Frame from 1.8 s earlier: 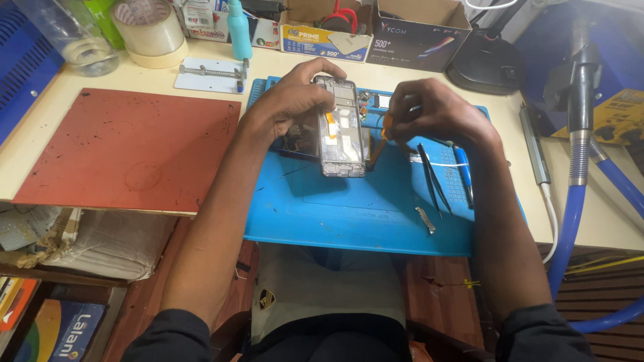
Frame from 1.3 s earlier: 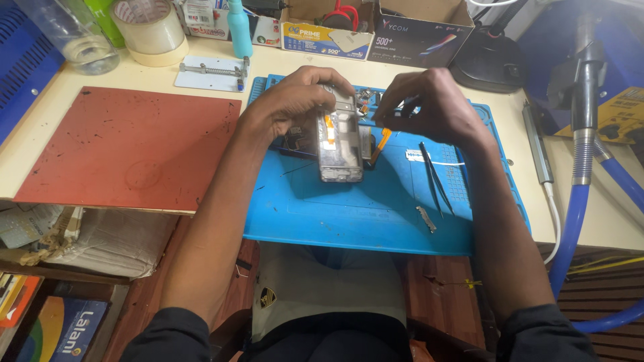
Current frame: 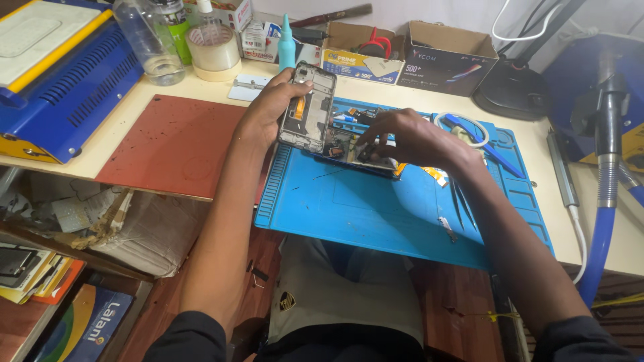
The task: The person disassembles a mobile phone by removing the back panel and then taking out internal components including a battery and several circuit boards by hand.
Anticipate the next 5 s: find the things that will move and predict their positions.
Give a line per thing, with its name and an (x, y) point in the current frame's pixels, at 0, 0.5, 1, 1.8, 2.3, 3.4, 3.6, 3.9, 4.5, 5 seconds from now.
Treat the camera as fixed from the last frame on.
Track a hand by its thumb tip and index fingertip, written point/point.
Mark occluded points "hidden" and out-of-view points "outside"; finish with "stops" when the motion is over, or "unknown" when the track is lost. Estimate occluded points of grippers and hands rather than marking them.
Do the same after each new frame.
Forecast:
grey phone display frame: (307, 109) (299, 117) (307, 129) (315, 122) (330, 121) (329, 108) (344, 123) (346, 134) (340, 138) (324, 141)
small green circuit board: hidden hidden hidden hidden (380, 132) (396, 179) stops
left hand: (311, 83)/(315, 76) (307, 90)/(307, 87) (320, 108)/(317, 98) (315, 108)/(315, 90) (324, 104)/(323, 89) (333, 91)/(338, 76) (349, 106)/(357, 89) (352, 110)/(361, 92) (346, 122)/(367, 104) (353, 109)/(351, 102)
right hand: (374, 153)/(361, 143) (375, 158)/(369, 152) (389, 153)/(372, 141) (368, 146)/(363, 140) (395, 124)/(387, 126) (387, 160)/(376, 150) (379, 163)/(372, 151) (376, 161)/(373, 152) (379, 158)/(378, 152) (399, 144)/(390, 134)

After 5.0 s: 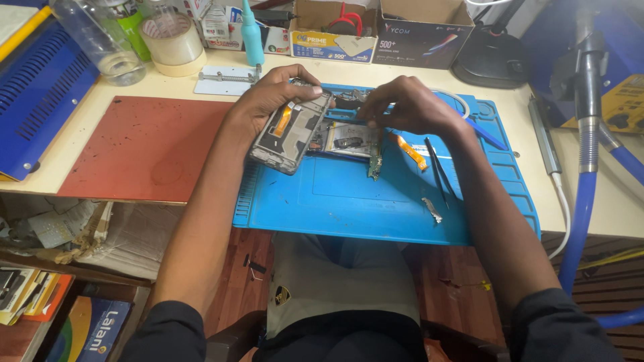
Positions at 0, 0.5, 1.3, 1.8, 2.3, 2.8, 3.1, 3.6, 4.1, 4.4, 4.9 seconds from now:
grey phone display frame: (291, 131) (280, 142) (280, 141) (281, 139) (283, 127) (274, 110) (274, 112) (276, 116) (279, 117) (280, 121) (281, 124)
silver phone battery: (351, 140) (349, 141) (362, 105) (377, 100) (419, 153) (409, 148) stops
phone motherboard: (318, 138) (318, 138) (318, 138) (318, 138) (318, 138) (318, 138) (325, 132) (365, 112) (325, 161) stops
small green circuit board: (374, 165) (374, 165) (374, 165) (374, 165) (374, 165) (374, 165) (374, 165) (374, 165) (374, 165) (368, 159) (375, 141)
left hand: (317, 93)/(315, 85) (308, 111)/(309, 103) (311, 110)/(313, 103) (310, 106)/(316, 100) (305, 90)/(306, 87) (292, 71)/(299, 69) (289, 71)/(295, 70) (293, 74)/(298, 72) (296, 76)/(300, 75) (300, 81)/(303, 79) (301, 82)/(305, 81)
right hand: (371, 126)/(360, 115) (372, 154)/(363, 124) (369, 111)/(369, 98) (380, 102)/(381, 86) (400, 145)/(392, 136) (324, 157)/(310, 120) (324, 136)/(315, 124) (365, 88)/(362, 86) (346, 134)/(332, 123) (379, 157)/(368, 144) (387, 132)/(378, 123)

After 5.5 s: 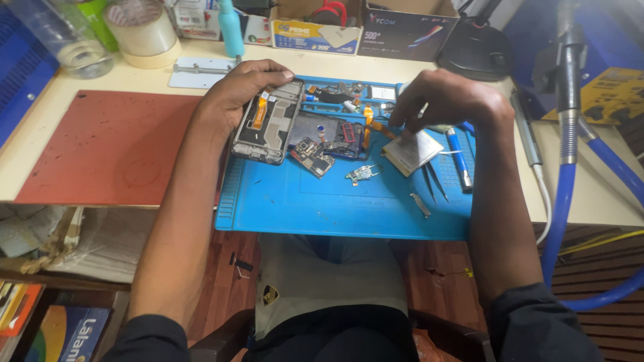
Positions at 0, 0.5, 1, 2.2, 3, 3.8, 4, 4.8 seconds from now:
grey phone display frame: (268, 121) (277, 125) (279, 125) (280, 124) (263, 118) (256, 109) stops
silver phone battery: (413, 151) (436, 144) (453, 120) (437, 145) stops
wide orange flex cable: (382, 129) (382, 129) (382, 129) (381, 149) (376, 177) stops
black phone midframe with grey sheet: (320, 134) (320, 134) (320, 134) (320, 134) (299, 133) (337, 120) (348, 153) (316, 126)
left hand: (288, 77)/(291, 76) (293, 84)/(301, 83) (292, 83)/(301, 83) (292, 82)/(300, 81) (284, 73)/(283, 74) (268, 62)/(281, 69) (269, 60)/(281, 68) (272, 54)/(283, 64)
right hand: (408, 132)/(389, 119) (425, 148)/(415, 127) (448, 113)/(444, 100) (376, 123)/(366, 118) (341, 162)/(322, 118) (397, 147)/(380, 102) (408, 165)/(376, 120) (371, 147)/(344, 101)

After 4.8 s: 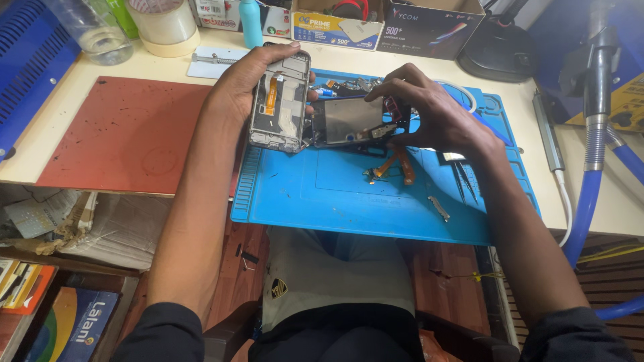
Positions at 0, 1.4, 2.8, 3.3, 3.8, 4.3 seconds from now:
grey phone display frame: (281, 102) (275, 97) (279, 100) (272, 107) (276, 115) (272, 101)
black phone midframe with grey sheet: (354, 121) (361, 123) (373, 98) (349, 98) (332, 109) (324, 90)
left hand: (296, 46)/(305, 58) (287, 44)/(298, 53) (298, 42)/(311, 57) (301, 35)/(316, 53) (311, 102)/(328, 68) (300, 82)/(309, 52)
right hand: (392, 145)/(368, 97) (395, 121)/(384, 107) (408, 98)/(396, 68) (385, 96)/(371, 69) (362, 98)/(360, 64) (354, 114)/(351, 105)

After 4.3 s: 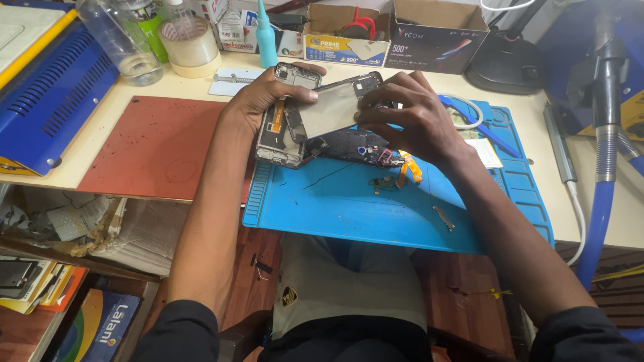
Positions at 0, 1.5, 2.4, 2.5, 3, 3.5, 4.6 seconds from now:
grey phone display frame: (285, 117) (285, 100) (311, 124) (310, 123) (310, 122) (309, 123) (343, 130)
wide orange flex cable: (412, 167) (412, 167) (412, 167) (412, 167) (406, 161) (417, 163) (395, 169)
narrow orange flex cable: (404, 174) (404, 174) (404, 174) (404, 174) (413, 140) (405, 129) (423, 157)
black phone midframe with grey sheet: (334, 107) (336, 153) stops
left hand: (311, 100)/(320, 71) (256, 25)/(307, 49) (309, 61)/(348, 72) (306, 61)/(345, 71) (307, 62)/(345, 73) (307, 61)/(344, 75) (357, 68)/(387, 91)
right hand: (362, 129)/(358, 120) (378, 150)/(370, 138) (405, 154)/(390, 143) (408, 148)/(395, 139) (409, 157)/(395, 141) (422, 167)/(402, 149) (452, 143)/(442, 117)

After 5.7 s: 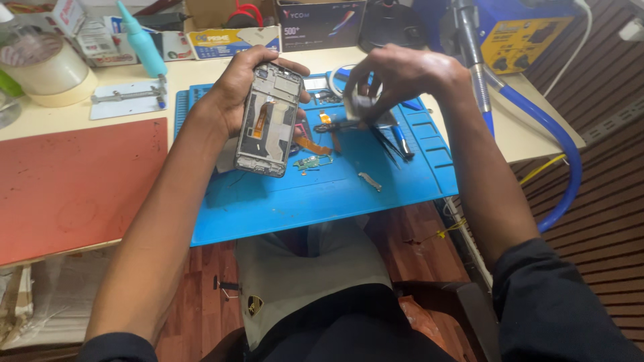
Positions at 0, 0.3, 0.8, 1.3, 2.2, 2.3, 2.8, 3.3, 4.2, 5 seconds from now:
grey phone display frame: (270, 119) (260, 123) (304, 111) (292, 104) (206, 82) (193, 71) (105, 33) (97, 29) (256, 60) (287, 81)
silver phone battery: (370, 109) (360, 146) stops
coiled white cable: (352, 82) (352, 82) (352, 82) (352, 82) (355, 54) (326, 34) outside hidden hidden (239, 4)
small beige cloth: hidden (367, 98) (369, 90) (398, 96) (376, 55) (356, 26) outside outside (338, 38) (334, 56)
left hand: (273, 53)/(307, 73) (255, 57)/(293, 72) (316, 45)/(346, 76) (312, 32)/(337, 66) outside/(236, 33) outside/(219, 23) outside outside outside/(288, 25) (318, 22)/(325, 47)
right hand: (362, 124)/(347, 93) (377, 81)/(361, 70) (394, 82)/(390, 72) (407, 82)/(400, 72) (368, 56)/(358, 51) (351, 27)/(337, 17) outside outside (345, 22)/(334, 8) (368, 44)/(362, 35)

